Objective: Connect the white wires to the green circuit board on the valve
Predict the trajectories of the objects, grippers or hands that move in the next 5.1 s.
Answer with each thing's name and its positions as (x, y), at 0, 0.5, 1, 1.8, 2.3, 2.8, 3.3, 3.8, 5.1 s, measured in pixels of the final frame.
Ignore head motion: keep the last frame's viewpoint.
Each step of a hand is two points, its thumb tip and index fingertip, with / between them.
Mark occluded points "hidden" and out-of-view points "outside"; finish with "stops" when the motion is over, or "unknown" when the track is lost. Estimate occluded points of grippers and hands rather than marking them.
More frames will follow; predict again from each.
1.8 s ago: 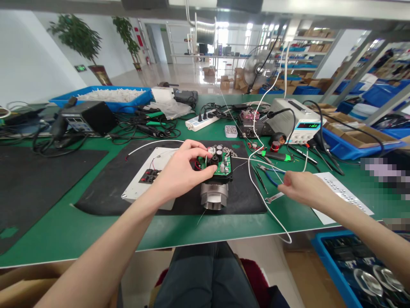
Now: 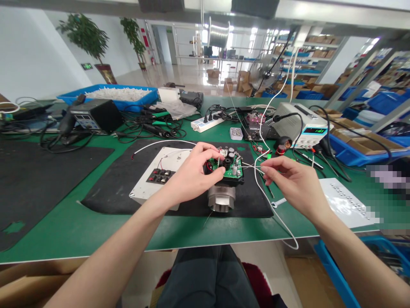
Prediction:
thin metal rod tool: (250, 167) (250, 168) (247, 168) (242, 164) stops
right hand: (262, 168)/(262, 170) (261, 169)/(262, 170) (260, 171)/(260, 172) (253, 161)/(254, 161) (257, 160)/(254, 154) (255, 165)/(252, 156) (255, 164)/(255, 156) (256, 157)/(254, 159) (247, 157)/(255, 154)

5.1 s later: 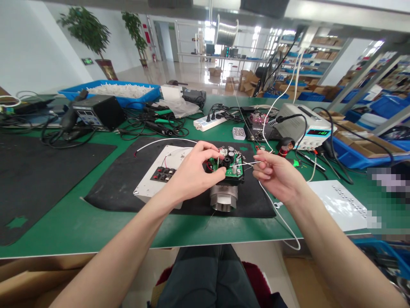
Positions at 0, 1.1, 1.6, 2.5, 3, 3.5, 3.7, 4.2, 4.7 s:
thin metal rod tool: (244, 163) (259, 180) (250, 184) (257, 172) (255, 163) (253, 145) hidden hidden hidden
left hand: (224, 169)/(225, 162) (231, 169)/(228, 162) (228, 165)/(223, 161) (230, 169)/(222, 164) (231, 168)/(224, 163) (233, 167)/(227, 165) (232, 167)/(227, 166) stops
right hand: (253, 157)/(260, 154) (270, 172)/(275, 173) (260, 177)/(262, 179) (268, 176)/(268, 175) (268, 173)/(262, 171) (225, 186)/(243, 154) (224, 184)/(239, 154) stops

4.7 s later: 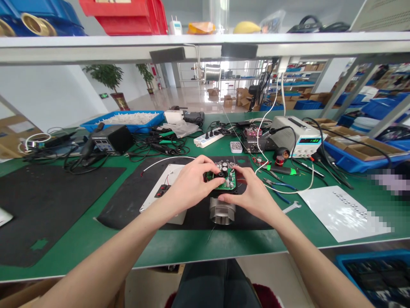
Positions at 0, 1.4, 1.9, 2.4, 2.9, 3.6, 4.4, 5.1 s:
thin metal rod tool: hidden (237, 173) (236, 173) (235, 182) (239, 178) stops
right hand: (219, 197)/(231, 167) (251, 169)/(249, 170) (249, 171)/(247, 171) (250, 181)/(247, 181) (252, 176)/(250, 176) (250, 174)/(249, 173) (249, 172)/(250, 176) (245, 169)/(247, 171)

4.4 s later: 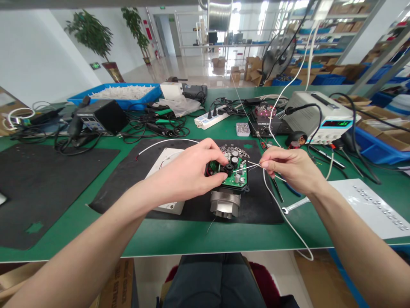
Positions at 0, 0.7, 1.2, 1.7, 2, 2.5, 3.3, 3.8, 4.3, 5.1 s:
thin metal rod tool: (247, 168) (245, 166) (247, 167) (250, 165) (249, 165) (249, 170) (248, 169) (235, 165) (235, 159) (243, 159)
left hand: (224, 175)/(228, 169) (225, 175)/(228, 169) (225, 176)/(227, 168) (227, 171)/(233, 169) (226, 178)/(231, 169) (224, 180)/(229, 168) (223, 179)/(227, 169) (215, 180)/(218, 165) (212, 178)/(219, 164) (213, 178)/(221, 163)
right hand: (261, 164)/(261, 167) (256, 160)/(257, 161) (260, 163)/(259, 159) (274, 156)/(267, 152) (269, 161)/(263, 155) (269, 161)/(263, 163) (267, 162)/(264, 161) (253, 161)/(251, 158) (250, 154)/(248, 150) (257, 156)/(258, 154)

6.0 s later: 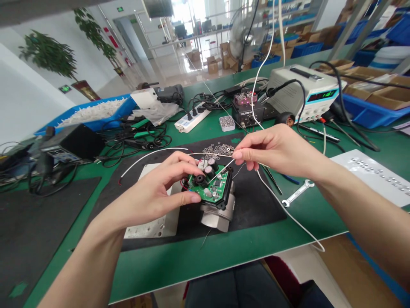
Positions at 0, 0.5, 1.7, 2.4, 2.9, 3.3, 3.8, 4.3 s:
metal valve with green circuit board: (215, 196) (211, 201) (208, 193) (210, 198) (208, 202) (209, 205) (208, 204) (211, 206)
thin metal rod tool: (222, 171) (224, 173) (213, 173) (218, 175) (222, 177) (232, 175) (249, 157) (250, 181)
left hand: (201, 198)/(205, 179) (205, 202)/(208, 180) (189, 194)/(194, 177) (195, 195)/(199, 179) (199, 199)/(204, 179) (203, 197)/(208, 179) (198, 193)/(201, 180) (208, 192)/(209, 182)
right hand: (231, 159)/(236, 163) (232, 161)/(239, 166) (242, 161)/(228, 167) (249, 162)/(232, 165) (256, 169)/(238, 170) (259, 173)/(245, 171) (273, 158)/(269, 155) (265, 187)/(264, 186)

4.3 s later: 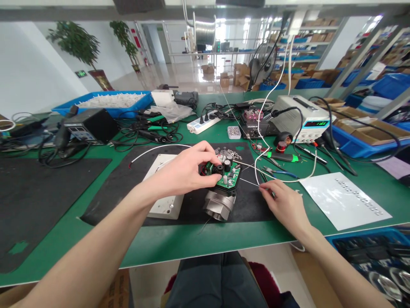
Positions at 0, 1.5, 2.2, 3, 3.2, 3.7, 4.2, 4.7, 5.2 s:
left hand: (220, 178)/(221, 170) (226, 180)/(225, 173) (228, 180)/(229, 174) (230, 180)/(226, 173) (232, 179)/(229, 171) (231, 179)/(232, 172) (228, 180)/(228, 174) (225, 179)/(222, 172) (225, 180)/(223, 172)

